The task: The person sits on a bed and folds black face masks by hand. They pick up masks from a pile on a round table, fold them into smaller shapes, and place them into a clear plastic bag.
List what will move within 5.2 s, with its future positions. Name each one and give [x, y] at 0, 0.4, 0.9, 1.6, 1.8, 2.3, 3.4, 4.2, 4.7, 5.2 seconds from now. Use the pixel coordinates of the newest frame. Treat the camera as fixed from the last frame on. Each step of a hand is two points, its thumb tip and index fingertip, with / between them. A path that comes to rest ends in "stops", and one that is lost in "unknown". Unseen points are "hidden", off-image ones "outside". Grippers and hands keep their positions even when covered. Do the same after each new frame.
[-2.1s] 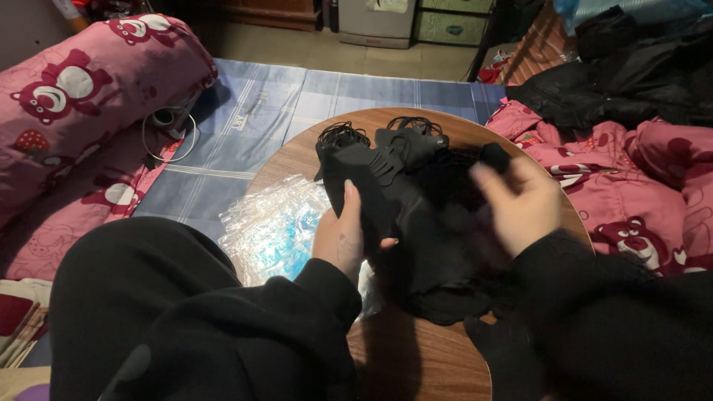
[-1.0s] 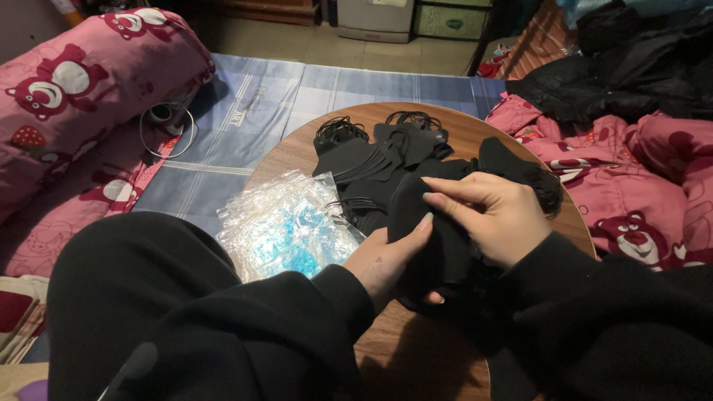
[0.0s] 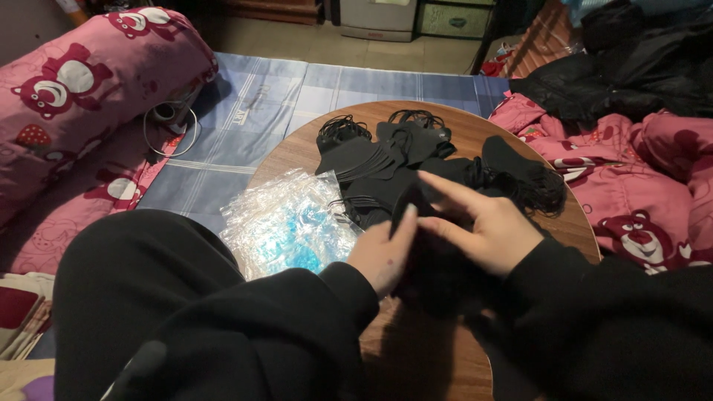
stack of black face masks: [423, 236] [359, 197] [348, 194] [391, 218] [409, 229] [427, 232] [379, 204] [348, 192] [388, 217] [427, 230]
black face mask: hidden [435, 233] [433, 231] [438, 211] [434, 222] [432, 228] hidden hidden hidden hidden
black face mask: hidden hidden hidden hidden hidden hidden hidden [429, 229] [435, 207] [431, 227]
left hand: [422, 211]/[417, 243] [344, 165]/[360, 197] [325, 167]/[340, 196] [375, 167]/[407, 202] [411, 181]/[421, 218] [456, 213]/[445, 238] [380, 175]/[384, 215] [326, 169]/[354, 203] [392, 166]/[395, 205] [465, 218]/[447, 237]
right hand: [428, 221]/[416, 183] [439, 222]/[439, 199] [438, 244]/[438, 203] [458, 172]/[460, 153] [433, 184]/[436, 166] [434, 194]/[433, 176] [437, 214]/[438, 196] [435, 216]/[455, 198] [450, 170]/[462, 152] [433, 193]/[433, 173]

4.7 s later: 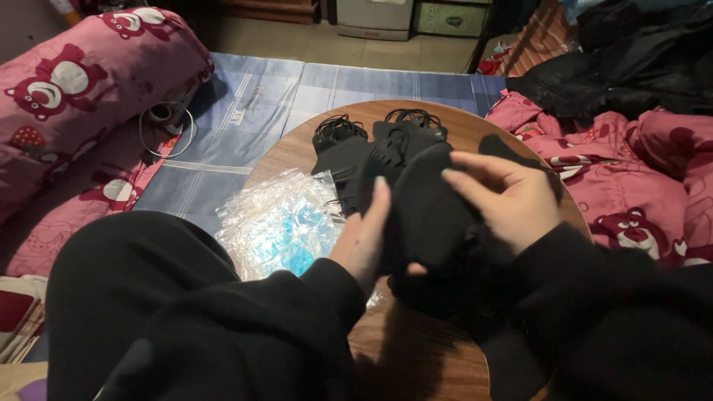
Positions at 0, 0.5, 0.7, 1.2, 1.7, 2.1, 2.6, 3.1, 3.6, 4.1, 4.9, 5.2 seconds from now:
stack of black face masks: [384, 217] [423, 230] [424, 233] [427, 251] [370, 203] [347, 193] [332, 190] [394, 227] [425, 234] [428, 236] [421, 243] [386, 209]
black face mask: [432, 207] [428, 227] [428, 230] hidden hidden hidden hidden hidden hidden hidden hidden hidden
black face mask: hidden hidden hidden hidden hidden [430, 237] [426, 225] [440, 199] [431, 229] [431, 232] hidden hidden
left hand: [388, 167]/[392, 205] [461, 219]/[444, 237] [454, 223]/[441, 243] [436, 244]/[427, 262] [361, 169]/[366, 217] [326, 163]/[350, 202] [302, 158]/[330, 203] [400, 178]/[424, 213] [458, 214]/[447, 229] [442, 215]/[443, 245] [430, 220]/[425, 252] [368, 171]/[374, 216]
right hand: [447, 170]/[458, 152] [430, 193]/[429, 173] [430, 196]/[429, 176] [404, 220]/[391, 195] [436, 213]/[436, 170] [432, 226]/[441, 190] [432, 217]/[445, 206] [464, 164]/[469, 152] [429, 198]/[427, 177] [427, 200]/[425, 183] [408, 216]/[395, 188] [437, 215]/[439, 202]

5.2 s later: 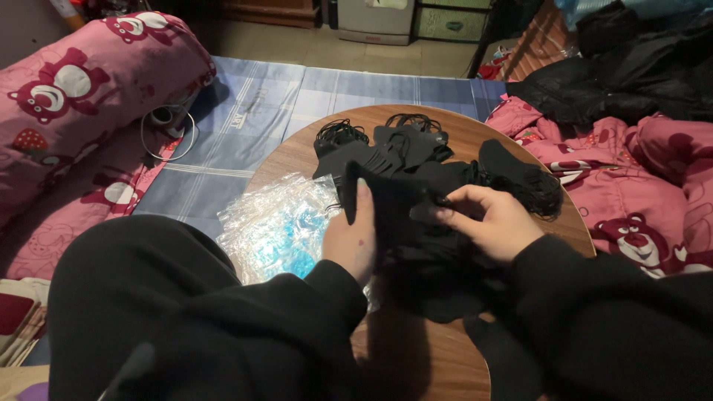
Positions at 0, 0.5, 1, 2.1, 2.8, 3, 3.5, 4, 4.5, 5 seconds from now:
stack of black face masks: [388, 212] [356, 200] [345, 198] [428, 236] [429, 249] [429, 253] [393, 216] [397, 221] [396, 219] [401, 225]
black face mask: hidden [440, 213] [436, 215] [433, 233] hidden hidden hidden hidden hidden hidden
black face mask: hidden hidden hidden hidden hidden hidden hidden [492, 232] [488, 229] [487, 180]
left hand: [370, 175]/[376, 219] [340, 165]/[359, 207] [323, 164]/[343, 204] [445, 214]/[438, 238] [441, 240]/[431, 260] [446, 246]/[431, 271] [388, 180]/[380, 228] [380, 183]/[387, 221] [380, 181]/[386, 219] [381, 185]/[409, 211]
right hand: [439, 218]/[440, 205] [440, 226]/[463, 184] [460, 202]/[466, 187] [428, 194]/[428, 177] [413, 209]/[407, 173] [404, 224]/[394, 202] [441, 230]/[442, 199] [485, 236]/[518, 204] [481, 237]/[511, 202] [506, 152]/[503, 140]

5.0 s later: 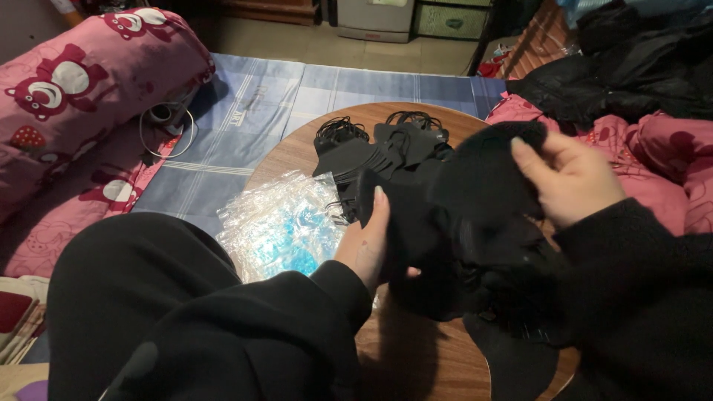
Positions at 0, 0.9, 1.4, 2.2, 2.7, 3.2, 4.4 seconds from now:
stack of black face masks: [401, 223] [431, 245] [432, 243] [424, 241] [411, 222] [413, 226] [414, 229]
black face mask: [488, 178] [436, 240] [436, 240] hidden hidden hidden hidden
left hand: [382, 183]/[409, 209] [477, 221]/[458, 245] [467, 229]/[451, 253] [441, 228]/[431, 264] [398, 184]/[398, 221] [399, 187]/[400, 224] [403, 194]/[407, 239]
right hand: [507, 149]/[504, 137] [437, 200]/[431, 182] [437, 202]/[430, 189] [424, 222]/[407, 188] [470, 223]/[477, 192] [473, 243]/[504, 193] [487, 210]/[494, 184]

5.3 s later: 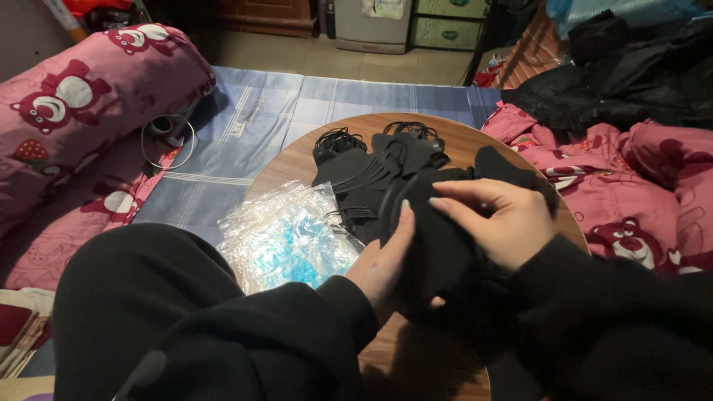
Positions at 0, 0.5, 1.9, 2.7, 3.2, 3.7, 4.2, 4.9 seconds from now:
stack of black face masks: [410, 245] [428, 250] [402, 227] [396, 229] [396, 229] [396, 228] [401, 237] [427, 248]
black face mask: hidden hidden hidden [473, 229] [472, 229] [475, 232] [458, 209] [432, 243]
left hand: [435, 182]/[428, 234] [469, 220]/[451, 252] [395, 193]/[395, 235] [391, 185]/[392, 232] [394, 185]/[396, 232] [379, 194]/[397, 234] [389, 196]/[410, 221] [461, 227]/[445, 248]
right hand: [436, 198]/[437, 180] [433, 207]/[431, 191] [443, 242]/[443, 189] [460, 249]/[479, 195] [461, 246]/[471, 189] [469, 236]/[485, 205] [484, 180]/[487, 161] [435, 208]/[427, 192]

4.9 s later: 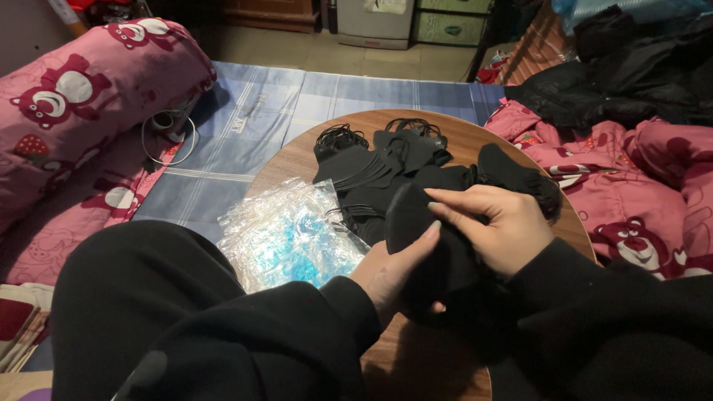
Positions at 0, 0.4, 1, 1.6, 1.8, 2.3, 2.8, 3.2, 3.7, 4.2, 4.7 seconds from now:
stack of black face masks: [429, 245] [429, 248] [425, 250] [401, 226] [403, 226] [404, 229] [395, 233] [421, 241] [429, 249] [429, 250] [431, 257]
black face mask: hidden hidden hidden [485, 231] [480, 229] [496, 206] [447, 220] [436, 236] [433, 244] hidden hidden
left hand: [463, 224]/[447, 246] [451, 234]/[438, 259] [431, 232]/[421, 266] [402, 186]/[401, 230] [404, 185]/[402, 231] [384, 196]/[407, 233] [399, 197]/[418, 231] [447, 200]/[437, 241] [471, 224]/[451, 255] [448, 240]/[433, 264] [432, 257]/[421, 277]
right hand: [436, 205]/[429, 189] [432, 208]/[428, 179] [427, 236]/[420, 187] [474, 242]/[492, 199] [472, 248]/[491, 203] [502, 186]/[522, 175] [456, 201]/[465, 188] [439, 209]/[432, 188] [445, 210]/[435, 192] [428, 212]/[425, 178] [410, 234]/[397, 208]

